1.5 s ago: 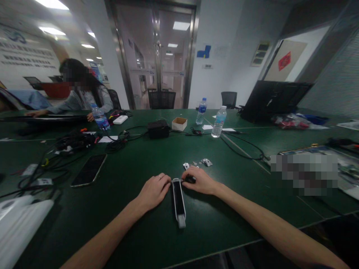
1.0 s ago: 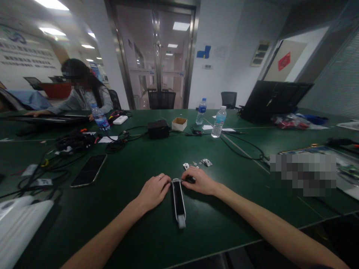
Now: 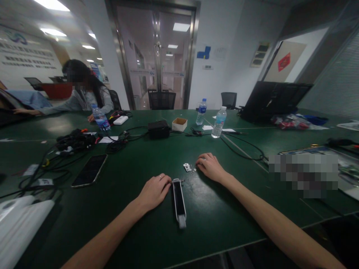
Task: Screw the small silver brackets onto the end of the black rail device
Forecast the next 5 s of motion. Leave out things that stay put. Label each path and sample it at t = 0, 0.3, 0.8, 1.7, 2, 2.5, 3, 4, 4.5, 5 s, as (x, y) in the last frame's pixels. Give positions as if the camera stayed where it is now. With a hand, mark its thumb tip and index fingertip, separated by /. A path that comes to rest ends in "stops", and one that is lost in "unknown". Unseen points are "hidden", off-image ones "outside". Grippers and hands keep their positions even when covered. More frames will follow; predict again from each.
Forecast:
small silver washer: (195, 170) hidden hidden (194, 170) (185, 179) (183, 181) (182, 182) (182, 181) (182, 181) hidden
small silver washer: hidden hidden hidden hidden hidden hidden hidden (194, 170) (194, 171) (177, 183)
right hand: (199, 165)/(196, 165) (199, 166)/(194, 164) (198, 166)/(194, 166) (197, 167)/(198, 168) (188, 179)/(188, 180) (187, 183)/(185, 182) (183, 184)/(182, 181) (197, 172)/(196, 172) (197, 172)/(193, 171) (176, 187)/(178, 185)

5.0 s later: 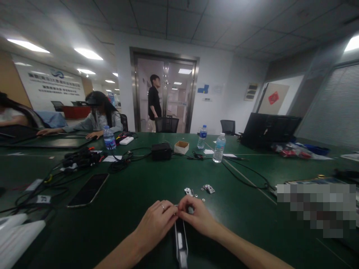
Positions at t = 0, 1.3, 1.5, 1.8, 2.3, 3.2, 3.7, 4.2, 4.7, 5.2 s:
small silver washer: (178, 208) (186, 206) (186, 206) (186, 206) hidden hidden hidden hidden hidden hidden
left hand: (175, 215)/(179, 213) (170, 211)/(170, 210) (171, 211)/(171, 208) (172, 209)/(174, 206) (173, 211)/(175, 206) stops
right hand: (177, 213)/(179, 211) (189, 208)/(188, 209) (189, 208)/(187, 209) (188, 207)/(186, 208) (199, 193)/(197, 192) (200, 196)/(199, 196) (210, 184)/(207, 183) (214, 186)/(212, 187) (207, 185)/(204, 186) (210, 190)/(208, 190)

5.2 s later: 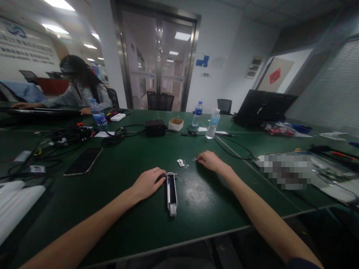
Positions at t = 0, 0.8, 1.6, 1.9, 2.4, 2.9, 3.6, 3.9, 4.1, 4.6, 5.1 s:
small silver nut: hidden (186, 168) (185, 167) (171, 178) (172, 177) (174, 185) (179, 175) stops
left hand: (165, 178)/(167, 176) (165, 178)/(166, 177) (165, 176)/(165, 173) (168, 179)/(170, 176) (170, 181)/(174, 178) (171, 189)/(174, 188) (159, 178)/(161, 176) (160, 178)/(162, 176) stops
right hand: (200, 161)/(197, 161) (202, 166)/(201, 167) (188, 167)/(186, 166) (171, 180)/(172, 178) (173, 183)/(174, 177) (172, 191)/(176, 185) (182, 175)/(182, 174) (181, 176)/(180, 176) stops

